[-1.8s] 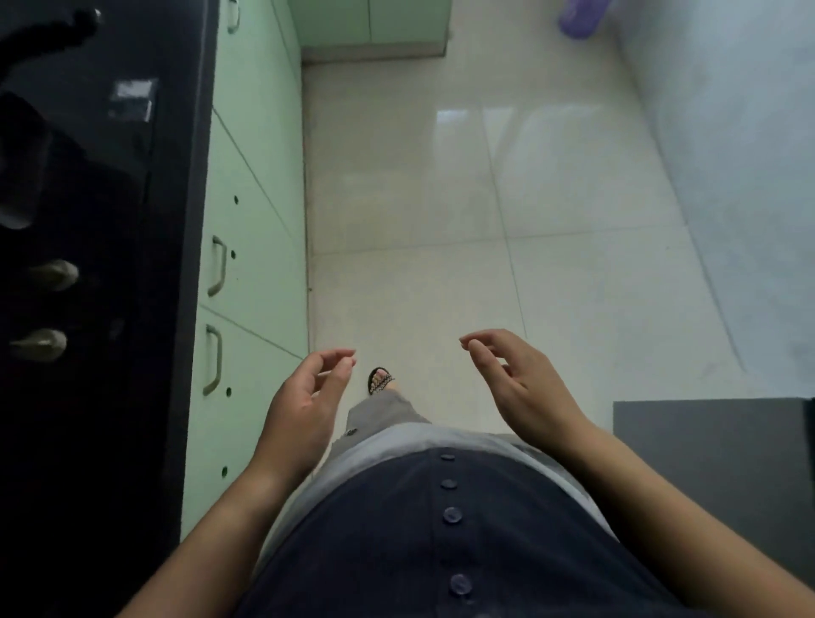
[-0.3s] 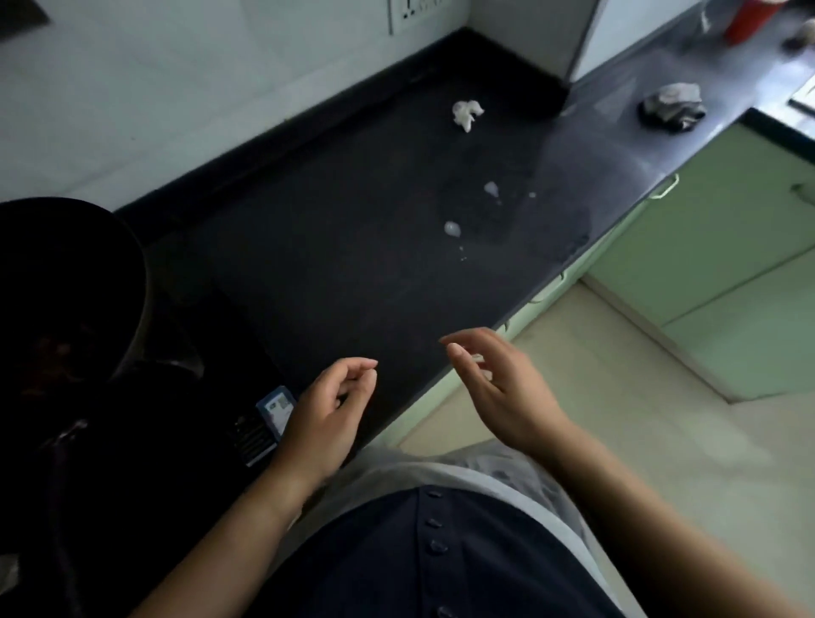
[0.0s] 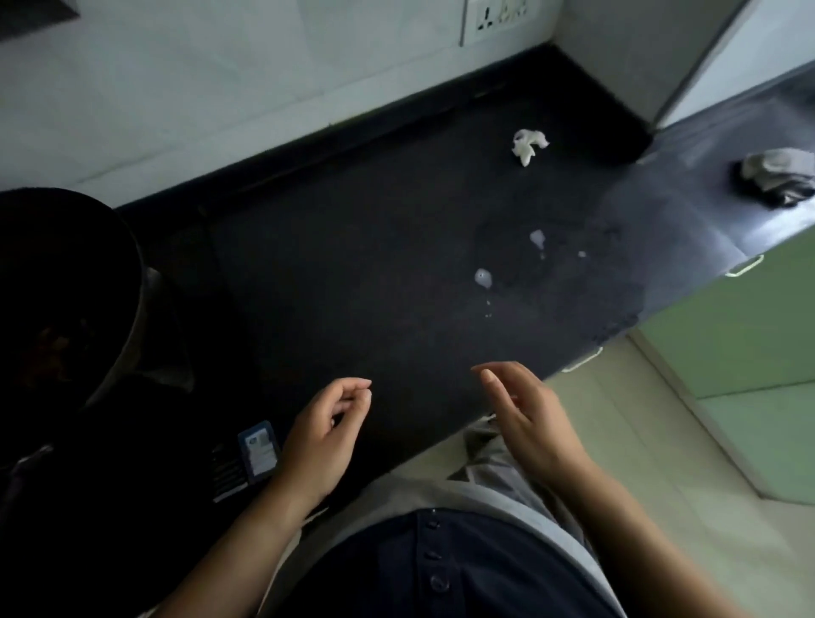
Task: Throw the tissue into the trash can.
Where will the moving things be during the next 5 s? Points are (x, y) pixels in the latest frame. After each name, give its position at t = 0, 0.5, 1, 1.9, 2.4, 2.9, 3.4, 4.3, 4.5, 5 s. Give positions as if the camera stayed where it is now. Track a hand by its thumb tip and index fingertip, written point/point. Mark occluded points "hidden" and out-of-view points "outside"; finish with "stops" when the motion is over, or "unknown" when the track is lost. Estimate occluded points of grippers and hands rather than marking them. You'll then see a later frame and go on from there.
crumpled white tissue: (528, 144) (528, 144) (518, 147) (567, 161) (640, 392) outside outside outside outside outside
left hand: (365, 391)/(375, 382) (446, 227)/(434, 222) (442, 209)/(421, 189) (448, 207)/(430, 192) (495, 334)/(501, 320) (716, 532)/(720, 516) outside outside outside outside
right hand: (482, 372)/(468, 373) (548, 163)/(539, 170) (509, 145)/(510, 127) (548, 151)/(551, 163) (616, 363)/(607, 378) outside outside outside outside unknown

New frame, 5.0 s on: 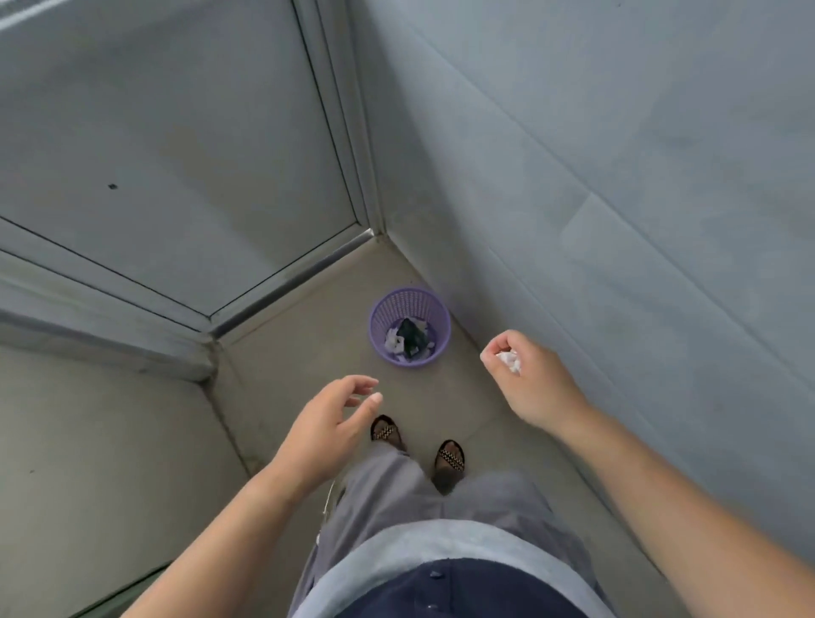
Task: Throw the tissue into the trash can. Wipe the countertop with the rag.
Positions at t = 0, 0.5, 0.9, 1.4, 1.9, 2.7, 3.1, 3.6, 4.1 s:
crumpled white tissue: (509, 362) (431, 293) (410, 312) (400, 322) hidden hidden hidden hidden hidden
left hand: (376, 394)/(379, 383) (364, 289)/(366, 287) (366, 313)/(363, 303) (374, 324)/(369, 311) (362, 292)/(356, 284) (272, 275)/(278, 261) (286, 449)/(280, 431) outside outside
right hand: (486, 352)/(488, 356) (420, 292)/(424, 288) (404, 312)/(406, 308) (395, 330)/(403, 318) (404, 293)/(412, 291) (363, 236)/(353, 236) (332, 341)/(324, 346) outside outside

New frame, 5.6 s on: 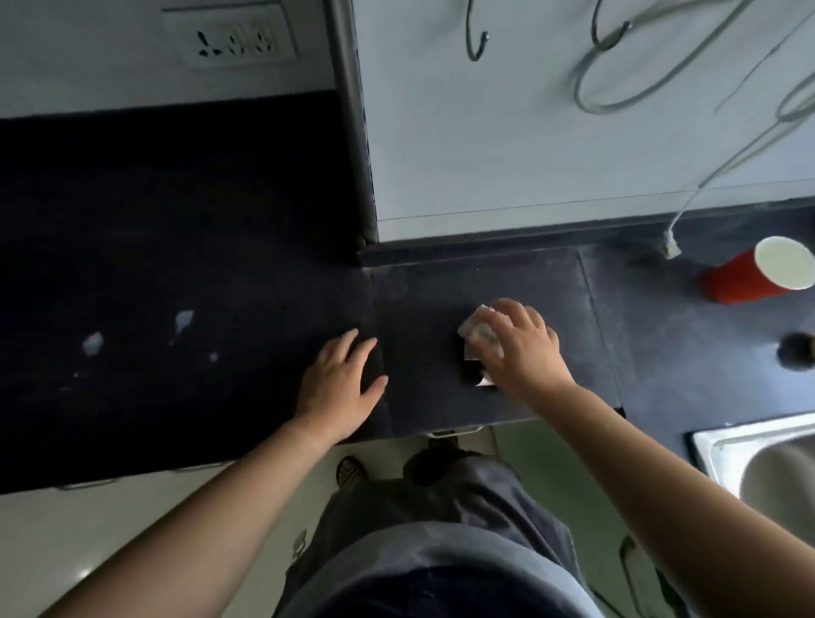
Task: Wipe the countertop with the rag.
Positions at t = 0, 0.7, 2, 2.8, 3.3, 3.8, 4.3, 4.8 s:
grey cloth rag: (481, 342) (469, 327) (125, 377) (138, 302) (142, 296) (121, 297) (69, 310) (2, 307)
left hand: (385, 374)/(373, 336) (382, 371)/(368, 332) (156, 448)/(164, 400) (156, 441)/(165, 399) (158, 444)/(164, 399) (95, 410)/(102, 371) (21, 332)/(46, 301) (23, 332)/(46, 303)
right hand: (473, 335)/(475, 311) (450, 338)/(447, 315) (225, 393)/(231, 367) (219, 320)/(226, 299) (220, 313)/(227, 293) (217, 311)/(224, 292) (188, 325)/(203, 304) (126, 337)/(147, 316)

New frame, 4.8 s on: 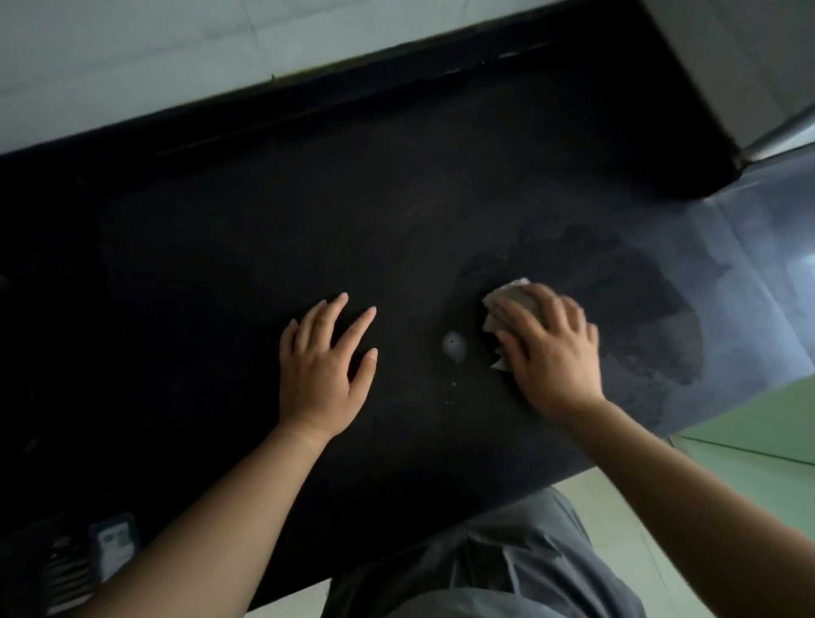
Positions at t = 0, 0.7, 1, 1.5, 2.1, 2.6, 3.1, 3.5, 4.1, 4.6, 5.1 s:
grey cloth rag: (511, 313) (505, 233) (421, 262) (438, 274) (450, 303) (491, 291) (445, 237) (433, 380) (488, 387) (575, 352) (576, 371)
left hand: (371, 350)/(369, 312) (370, 348)/(368, 310) (371, 347)/(367, 309) (350, 421)/(337, 371) (349, 444)/(339, 393) (350, 447)/(341, 395) (335, 442)/(329, 393) (334, 447)/(328, 396) (450, 477)/(413, 432) (498, 468)/(436, 433) (483, 480)/(440, 436)
right hand: (503, 330)/(503, 302) (494, 241)/(498, 217) (411, 276)/(406, 247) (425, 284)/(423, 263) (437, 319)/(437, 292) (475, 299)/(480, 272) (430, 243)/(436, 222) (434, 406)/(424, 372) (499, 415)/(476, 383) (579, 377)/(557, 347) (577, 395)/(559, 363)

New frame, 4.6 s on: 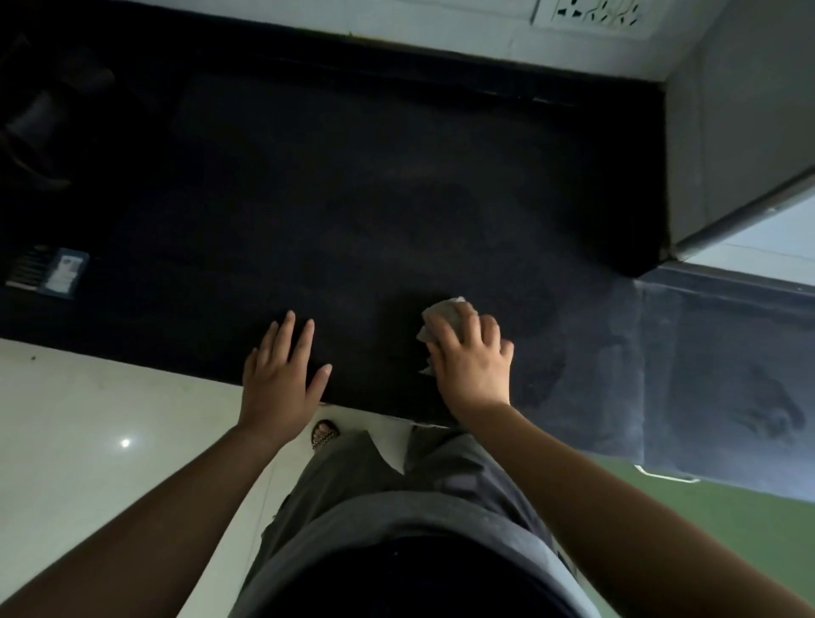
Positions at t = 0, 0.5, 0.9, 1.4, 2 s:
grey cloth rag: (442, 325) (431, 336) (451, 379) (473, 500) outside
left hand: (327, 364)/(308, 326) (317, 375)/(309, 328) (309, 382)/(308, 328) (349, 411)/(364, 368) outside
right hand: (432, 343)/(433, 316) (418, 350)/(426, 327) (439, 386)/(452, 361) (497, 481)/(498, 463) outside

